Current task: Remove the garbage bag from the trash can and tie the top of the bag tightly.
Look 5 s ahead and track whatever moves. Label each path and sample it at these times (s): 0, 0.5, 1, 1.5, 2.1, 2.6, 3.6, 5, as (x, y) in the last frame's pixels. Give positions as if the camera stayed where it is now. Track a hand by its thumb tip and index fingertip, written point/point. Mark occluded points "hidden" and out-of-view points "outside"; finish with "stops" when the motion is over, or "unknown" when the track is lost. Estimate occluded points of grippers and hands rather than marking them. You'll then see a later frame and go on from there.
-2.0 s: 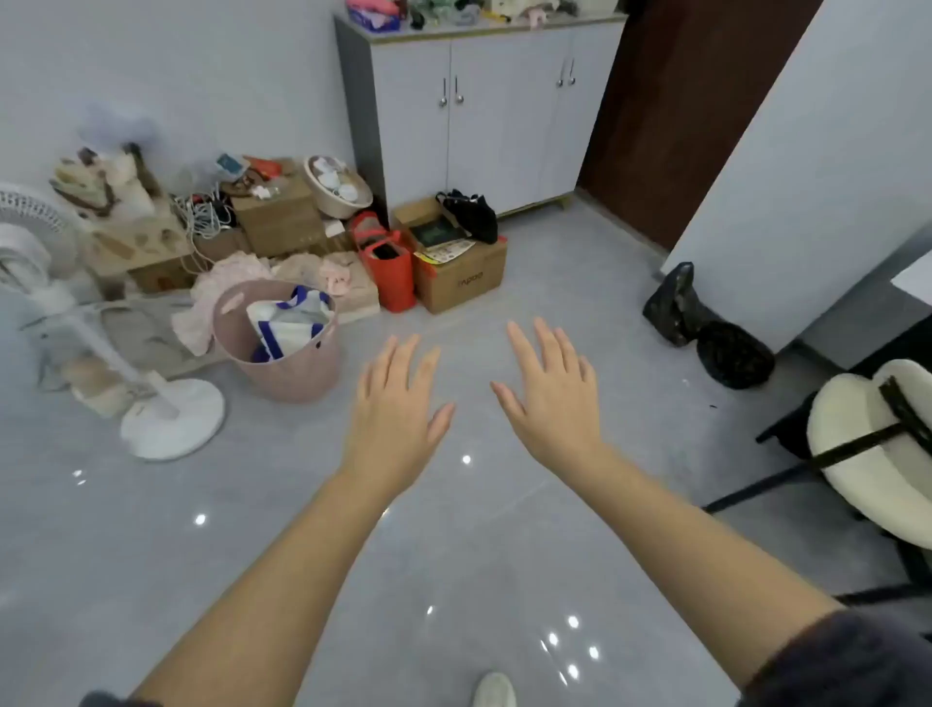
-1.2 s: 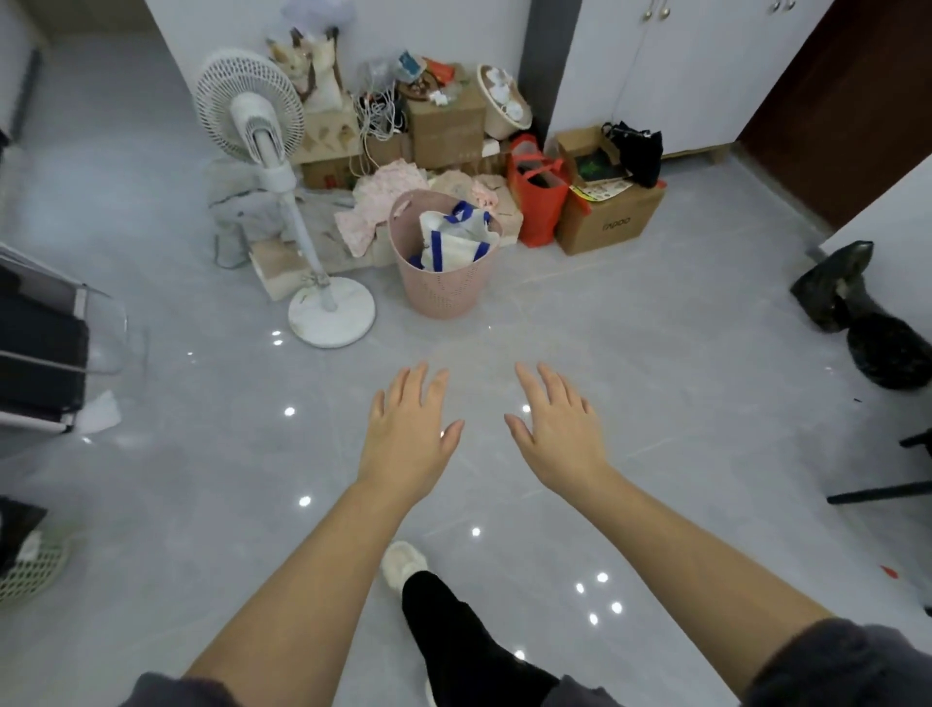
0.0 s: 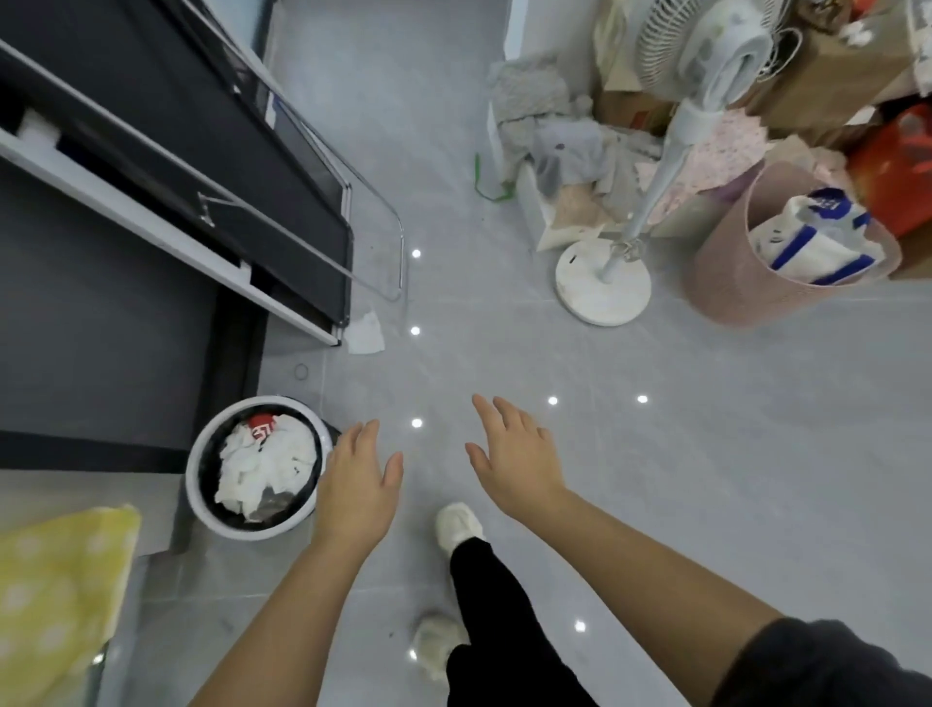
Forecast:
white plastic bin rim ring: (259, 468) (259, 468) (263, 471) (259, 469) (271, 445) (392, 389) (410, 423) (396, 438)
left hand: (395, 454)/(375, 422) (243, 442)/(230, 434) (191, 464)/(190, 459) (190, 463)/(184, 469) (194, 440)/(209, 447) (348, 381)/(336, 370) (378, 410)/(374, 399) (217, 506)/(219, 502)
right hand: (470, 438)/(480, 392) (315, 415)/(320, 389) (303, 413)/(311, 410) (311, 406)/(316, 401) (332, 385)/(340, 391) (445, 381)/(452, 380) (433, 403)/(442, 391) (348, 433)/(345, 436)

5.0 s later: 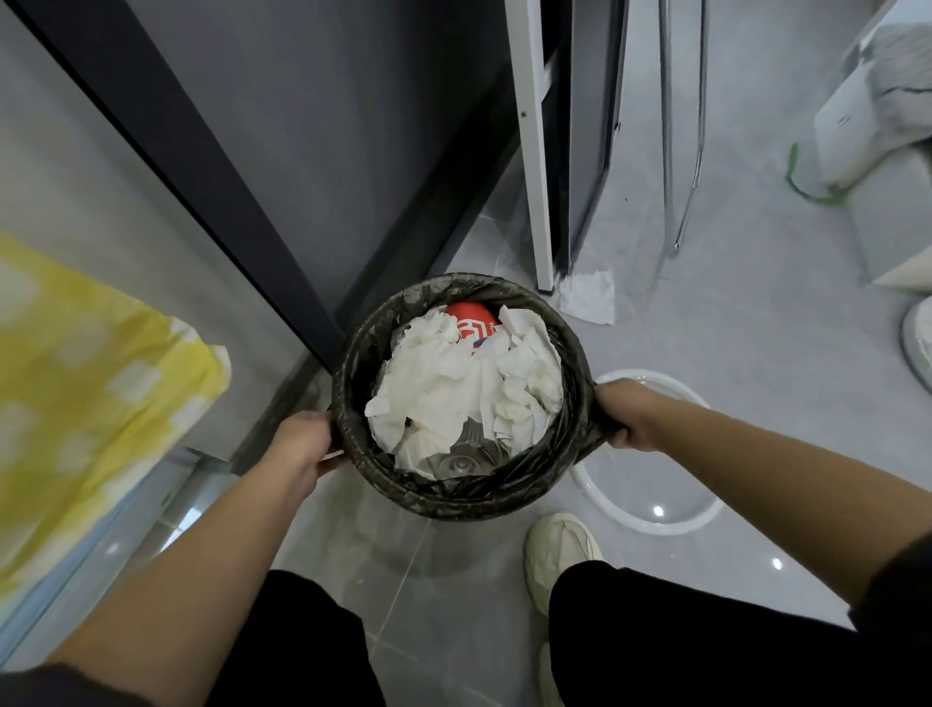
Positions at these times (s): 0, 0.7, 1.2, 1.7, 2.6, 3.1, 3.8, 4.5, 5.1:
black garbage bag with trash: (465, 395) (456, 404) (450, 409) (459, 385) (453, 381) (461, 377) (461, 387) (463, 401) (457, 383)
left hand: (340, 424)/(350, 419) (330, 462)/(341, 462) (361, 507)/(361, 502) (377, 474)/(382, 479) (325, 387)/(317, 428) (336, 419)/(332, 427) (320, 365)/(311, 392) (311, 391)/(304, 393) (303, 354)/(304, 342)
right hand: (592, 405)/(593, 405) (585, 404)/(577, 419) (579, 438)/(578, 442) (593, 459)/(561, 446) (607, 356)/(597, 337) (590, 411)/(595, 407) (611, 329)/(589, 326) (621, 353)/(607, 353) (581, 307)/(607, 289)

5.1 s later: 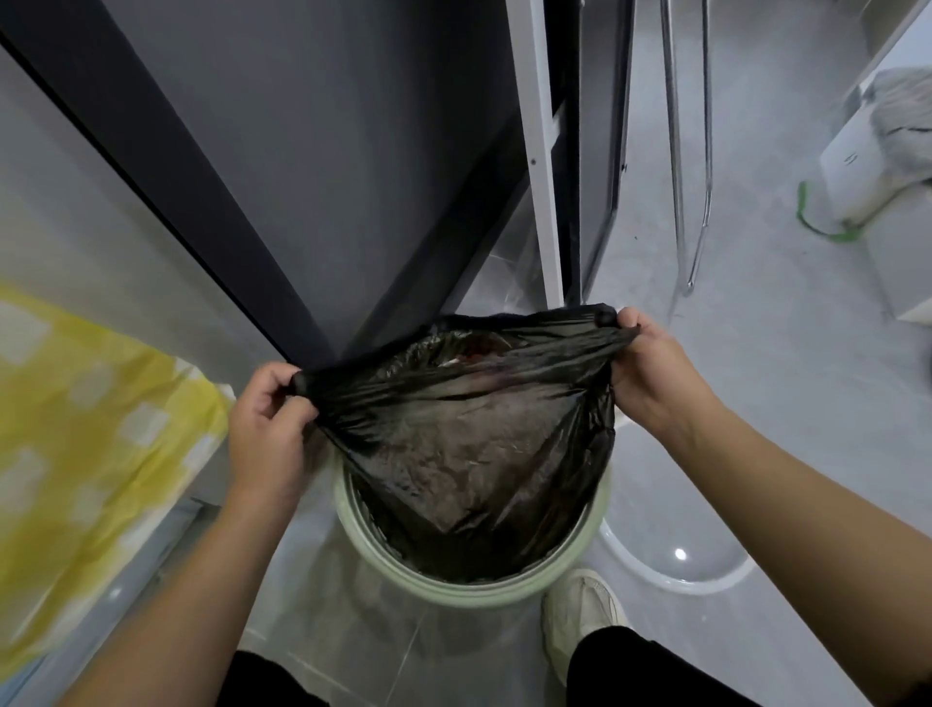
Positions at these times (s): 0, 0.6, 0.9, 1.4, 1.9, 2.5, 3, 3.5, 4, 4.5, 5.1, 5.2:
black garbage bag with trash: (469, 437) (500, 436) (494, 438) (470, 443) (468, 445) (484, 456) (470, 438) (465, 448) (473, 459) (472, 461) (461, 470) (456, 471)
left hand: (310, 406)/(311, 396) (539, 386)/(503, 274) (533, 333)/(530, 347) (517, 406)/(492, 351) (452, 325)/(460, 367) (458, 351)/(464, 345) (447, 325)/(426, 344) (430, 359)/(420, 365) (413, 421)/(393, 402) (367, 394)/(364, 393) (414, 355)/(419, 357) (420, 380)/(403, 365)
right hand: (597, 354)/(625, 337) (616, 319)/(650, 313) (607, 314)/(615, 267) (530, 327)/(511, 340) (541, 325)/(539, 344) (587, 345)/(615, 353) (563, 316)/(544, 309) (484, 310)/(476, 339) (490, 423)/(515, 376) (534, 372)/(552, 365) (424, 394)/(419, 388) (431, 381)/(419, 383)

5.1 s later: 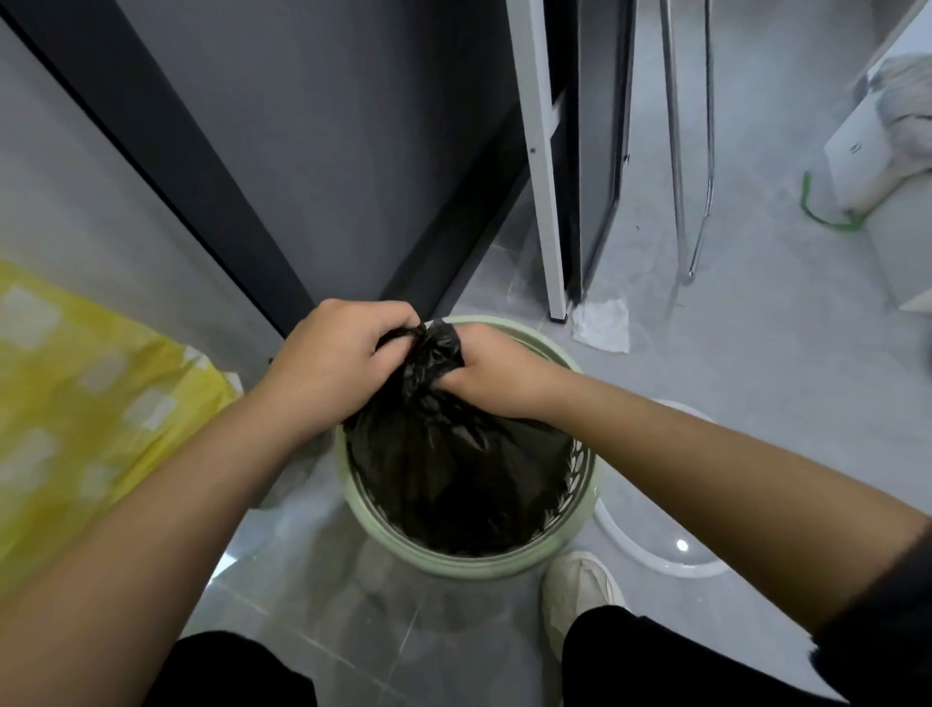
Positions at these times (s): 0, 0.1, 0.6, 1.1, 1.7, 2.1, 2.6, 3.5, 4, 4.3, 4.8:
black garbage bag with trash: (459, 449) (454, 450) (457, 451) (457, 460) (461, 449) (465, 453) (464, 453) (452, 461) (445, 459) (443, 453) (427, 445)
left hand: (412, 337)/(417, 340) (418, 361)/(402, 348) (391, 330)/(394, 332) (441, 448)/(395, 357) (427, 377)/(423, 349) (456, 391)/(457, 384) (427, 360)/(431, 383) (397, 327)/(404, 322) (342, 444)/(341, 457) (340, 445)/(336, 460) (317, 433)/(326, 444)
right hand: (423, 377)/(418, 371) (430, 364)/(419, 367) (396, 383)/(387, 361) (392, 345)/(381, 365) (417, 328)/(415, 350) (412, 320)/(410, 331) (464, 384)/(458, 357) (396, 383)/(388, 380) (418, 383)/(428, 406) (428, 369)/(435, 397) (423, 355)/(436, 370)

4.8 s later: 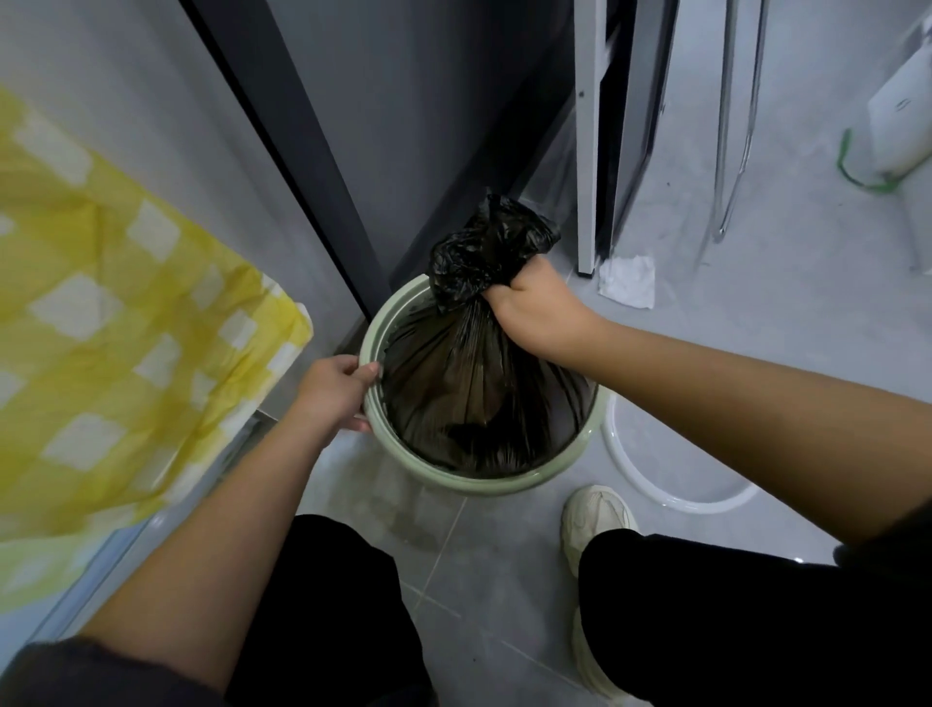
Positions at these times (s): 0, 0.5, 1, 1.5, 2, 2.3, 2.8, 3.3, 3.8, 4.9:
white plastic bin rim ring: (684, 431) (684, 431) (684, 431) (684, 431) (684, 431) (684, 431) (716, 405) (728, 278) (520, 345) (483, 366)
black garbage bag with trash: (485, 372) (486, 330) (608, 261) outside (914, 487) (890, 471) (881, 461) (892, 402) (776, 389) (674, 418)
left hand: (374, 363)/(382, 374) (361, 354)/(356, 358) (478, 200)/(471, 158) (858, 267)/(834, 218) (685, 439)/(674, 448) (649, 455)/(611, 448) (658, 404)/(634, 385) (645, 272)/(624, 262) (424, 375)/(407, 392) (480, 346)/(422, 314)
right hand: (485, 288)/(494, 304) (494, 200)/(495, 223) outside outside outside (887, 420)/(912, 448) (887, 401)/(911, 429) (903, 334)/(927, 362) (778, 313)/(804, 337) (684, 367)/(691, 379)

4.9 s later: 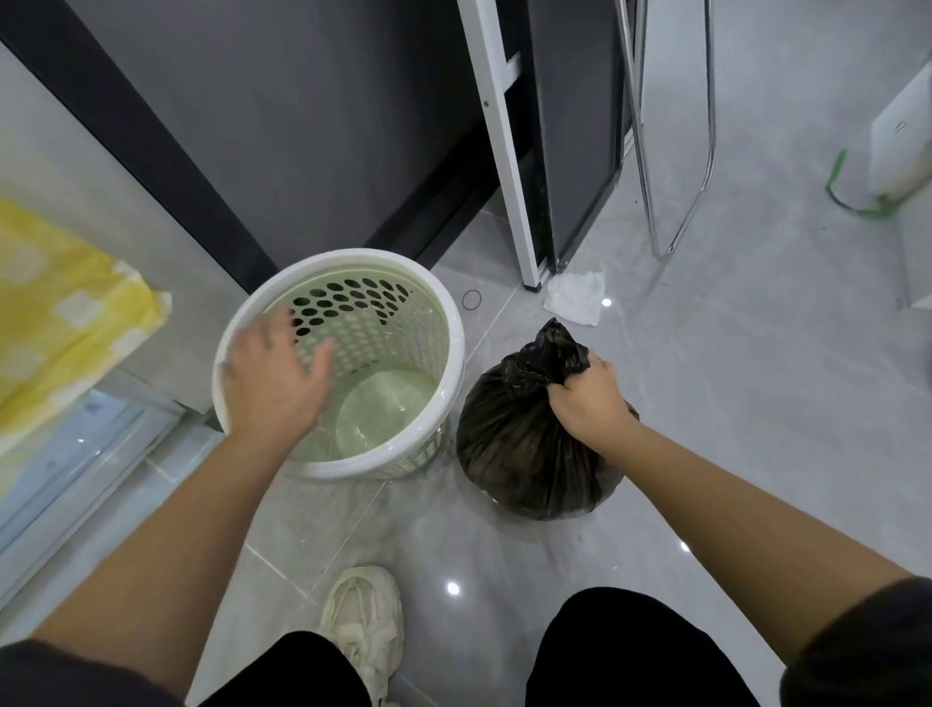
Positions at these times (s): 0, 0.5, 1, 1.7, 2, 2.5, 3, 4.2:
white plastic bin rim ring: (339, 363) (330, 366) (322, 373) stops
black garbage bag with trash: (542, 433) (511, 423) (502, 456) (596, 458) (613, 458) (597, 453) (599, 458) (606, 502)
left hand: (328, 341)/(279, 307) (260, 360)/(208, 330) (313, 334)/(289, 287) (599, 412)/(597, 417) (603, 401)/(599, 405) (583, 358)/(594, 362) (563, 397)/(586, 375) (533, 428)/(526, 433)
right hand: (559, 380)/(560, 393) (489, 374)/(490, 383) (505, 390)/(494, 390) (604, 378)/(596, 378) (611, 422)/(618, 391) (591, 406)/(582, 397) (594, 415)/(584, 418) (564, 440)/(564, 456)

